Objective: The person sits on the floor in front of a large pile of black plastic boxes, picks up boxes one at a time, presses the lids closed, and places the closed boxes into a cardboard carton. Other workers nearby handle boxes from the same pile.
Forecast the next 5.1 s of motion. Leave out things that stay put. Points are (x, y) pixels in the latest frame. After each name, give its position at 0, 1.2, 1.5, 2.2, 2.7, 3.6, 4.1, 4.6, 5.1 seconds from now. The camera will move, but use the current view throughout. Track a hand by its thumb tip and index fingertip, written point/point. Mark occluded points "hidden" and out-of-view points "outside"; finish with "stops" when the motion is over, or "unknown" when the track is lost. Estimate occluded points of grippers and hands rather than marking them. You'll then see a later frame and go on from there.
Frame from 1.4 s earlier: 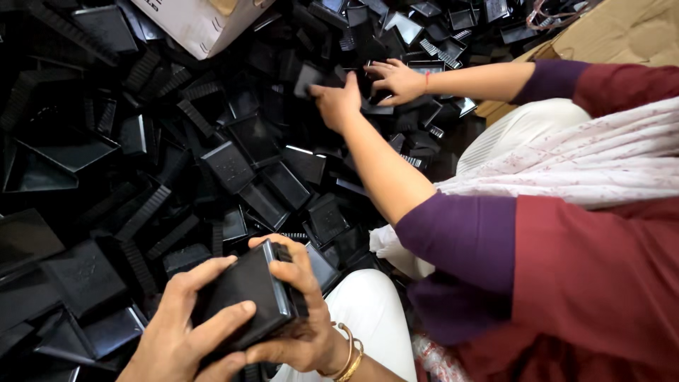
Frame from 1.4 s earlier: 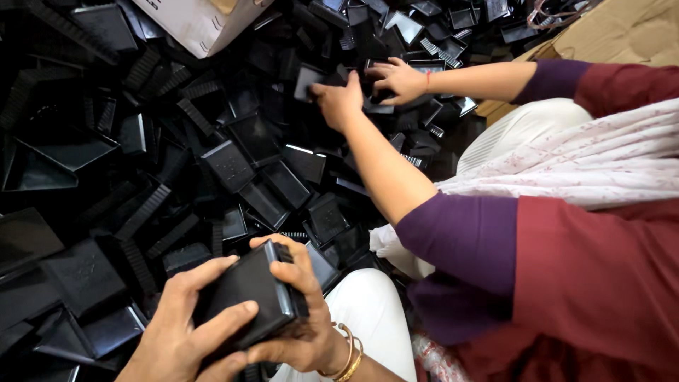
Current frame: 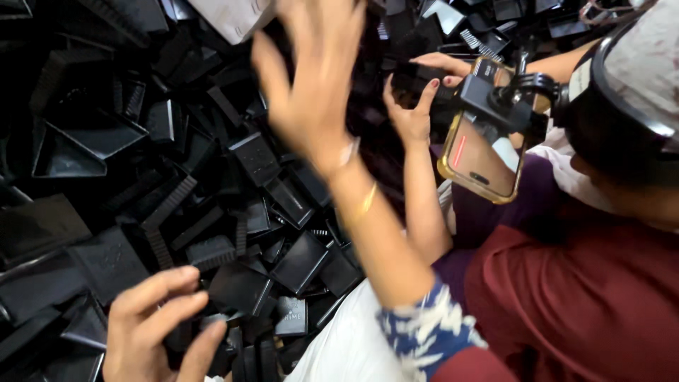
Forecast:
black ribbed box base: (240, 289) (290, 223) (292, 244) (276, 285) (258, 300) (243, 303) (252, 281) (251, 279) (258, 279)
black plastic box lid: hidden hidden (155, 241) (200, 295) (223, 291) (85, 271) hidden hidden hidden
black plastic box lid: hidden hidden hidden hidden hidden hidden (149, 227) (235, 267) (201, 269)
left hand: (222, 316)/(194, 291) (190, 270)/(180, 240) (190, 266)/(182, 243) (157, 284)/(155, 266) (234, 318)/(235, 263) (176, 260)/(164, 216) (159, 252)/(146, 236) (228, 280)/(222, 245) (212, 280)/(193, 232)

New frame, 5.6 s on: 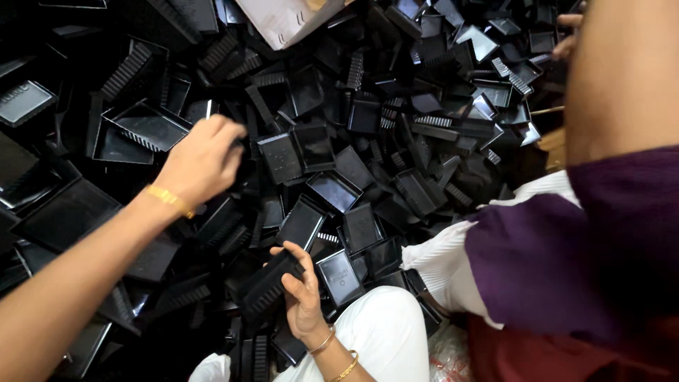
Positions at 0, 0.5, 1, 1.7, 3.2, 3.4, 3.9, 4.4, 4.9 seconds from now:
black ribbed box base: (269, 286) (278, 287) (266, 287) (268, 282) (219, 246) (215, 247) (204, 246) hidden hidden
black plastic box lid: hidden hidden hidden (32, 97) (210, 237) (209, 235) (202, 236) hidden hidden
left hand: (235, 155)/(237, 135) (249, 166)/(239, 139) (181, 159)/(181, 142) (92, 122)/(73, 111) (220, 279)/(223, 233) (222, 292)/(223, 231) (176, 270)/(165, 228) (61, 226)/outside (303, 217)/(315, 185)
right hand: (286, 278)/(286, 243) (295, 278)/(292, 245) (280, 279)/(281, 245) (281, 274)/(283, 241) (233, 278)/(250, 195) (237, 269)/(259, 191) (227, 245)/(234, 207) outside (248, 202)/(267, 189)

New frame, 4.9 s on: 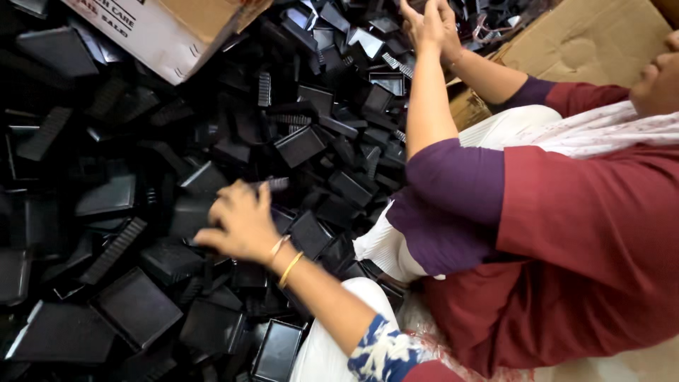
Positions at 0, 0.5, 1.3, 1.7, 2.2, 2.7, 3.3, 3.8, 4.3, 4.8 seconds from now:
black ribbed box base: (196, 218) (184, 237) (220, 269) (188, 327) (147, 352) (157, 353) (154, 305) (144, 342) (157, 317) hidden
black plastic box half: hidden hidden outside (4, 380) outside hidden hidden hidden hidden hidden
black plastic box lid: hidden hidden hidden hidden hidden outside (75, 333) (129, 344) (150, 308) hidden
left hand: (265, 237)/(269, 206) (234, 280)/(237, 251) (29, 357)/outside outside outside outside (132, 363)/(83, 314) outside/(126, 326) (131, 357)/(100, 316) (51, 327)/outside
right hand: (202, 242)/(218, 223) (190, 257)/(194, 231) (211, 301)/(224, 236) (200, 349)/(184, 275) (152, 366)/(147, 290) (165, 346)/(157, 284) (153, 349)/(151, 259) (171, 377)/(165, 269) (182, 300)/(173, 273) unknown

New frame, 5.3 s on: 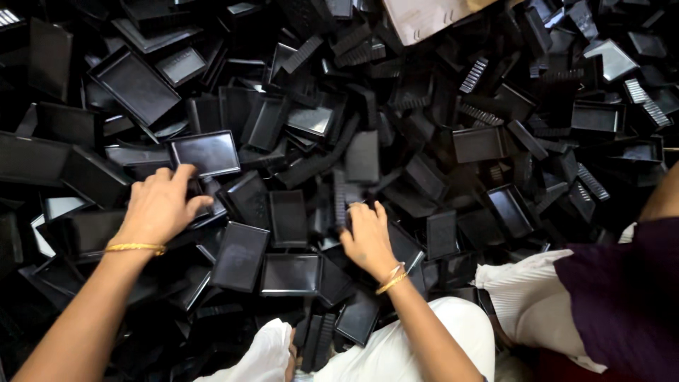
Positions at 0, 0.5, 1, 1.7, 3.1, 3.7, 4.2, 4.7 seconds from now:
glossy black box half: (205, 155) (182, 173) (191, 199) stops
black ribbed box base: hidden hidden (365, 249) (391, 249) (408, 238) hidden hidden hidden
black plastic box lid: hidden hidden hidden (341, 226) (404, 224) hidden hidden hidden
black ribbed box base: hidden hidden hidden hidden hidden hidden (309, 73) (391, 188)
left hand: (207, 203)/(189, 171) (182, 187)/(177, 157) (241, 153)/(218, 104) (328, 203)/(332, 184) (373, 258)/(387, 225) (201, 77)/(204, 63) (206, 89)/(195, 65) (244, 115)/(235, 103)
right hand: (344, 230)/(350, 209) (305, 266)/(334, 219) (380, 254)/(390, 214) (410, 237)/(388, 206) (427, 243)/(421, 201) unknown

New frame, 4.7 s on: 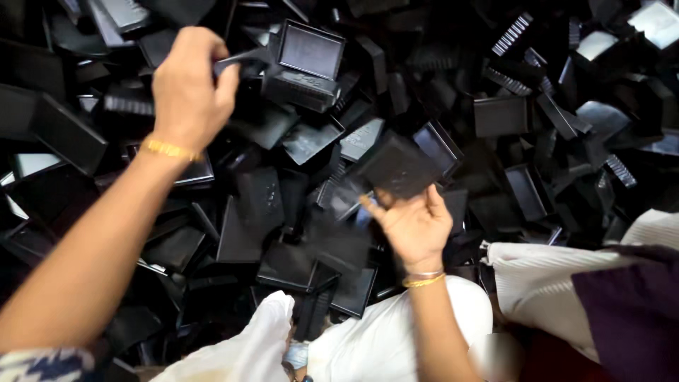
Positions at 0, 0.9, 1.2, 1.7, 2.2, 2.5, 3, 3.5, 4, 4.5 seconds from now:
black ribbed box base: (397, 167) (343, 259) (315, 247) (320, 295) (367, 247) (372, 248) (361, 228) (357, 224) (352, 221) (359, 232)
black embossed box lid: (242, 62) (369, 191) (343, 168) (307, 176) (360, 233) (370, 236) (357, 221) (358, 214) (343, 217) (339, 226)
left hand: (235, 74)/(225, 58) (349, 226)/(356, 210) (310, 187)/(315, 175) (259, 207)/(280, 165) (341, 280)/(362, 245) (350, 287)/(373, 249) (352, 247)/(353, 209) (321, 236)/(335, 197) (356, 256)/(345, 194) (343, 247)/(351, 205)
right hand: (432, 186)/(407, 168) (360, 221)/(361, 189) (320, 253)/(325, 217) (330, 271)/(321, 254) (420, 211)/(390, 195) (433, 236)/(392, 201) (397, 214)/(367, 189) (373, 235)/(380, 210) (329, 254)/(370, 192) (336, 269)/(362, 200)

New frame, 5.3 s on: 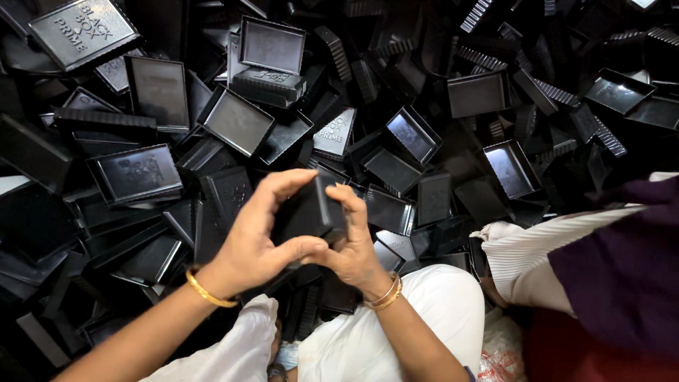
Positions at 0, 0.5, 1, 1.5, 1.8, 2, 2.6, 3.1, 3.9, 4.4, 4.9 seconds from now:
black embossed box lid: (302, 210) (324, 200) hidden hidden hidden hidden hidden hidden hidden hidden hidden
black ribbed box base: (272, 46) (272, 46) (272, 46) (259, 78) (325, 168) (349, 198) (348, 211) (343, 195) hidden hidden hidden
black plastic box lid: (238, 121) (238, 121) (225, 107) (213, 95) (301, 168) (288, 175) (338, 198) (342, 185) hidden hidden hidden
black ribbed box base: hidden hidden hidden hidden (311, 67) (311, 67) (311, 67) (311, 67) (309, 82) (397, 193) (374, 202)
black plastic box lid: hidden hidden hidden hidden hidden hidden hidden hidden hidden (271, 72) (357, 202)
left hand: (322, 246)/(307, 175) (289, 229)/(289, 188) (230, 146)/(274, 117) (244, 107)/(218, 74) (300, 195)/(298, 135) (300, 208)/(302, 131) (345, 254)/(356, 182) (308, 210)/(309, 169) (274, 76)/(274, 57) (290, 74)/(287, 59) (364, 190)/(357, 156)
right hand: (302, 260)/(331, 190) (349, 204)/(352, 179) outside (249, 125)/(275, 105) (299, 209)/(318, 156) (321, 234)/(371, 154) (318, 252)/(371, 174) (380, 199)/(384, 168) (305, 101)/(318, 73) (401, 211)/(414, 154) (376, 208)/(379, 166)

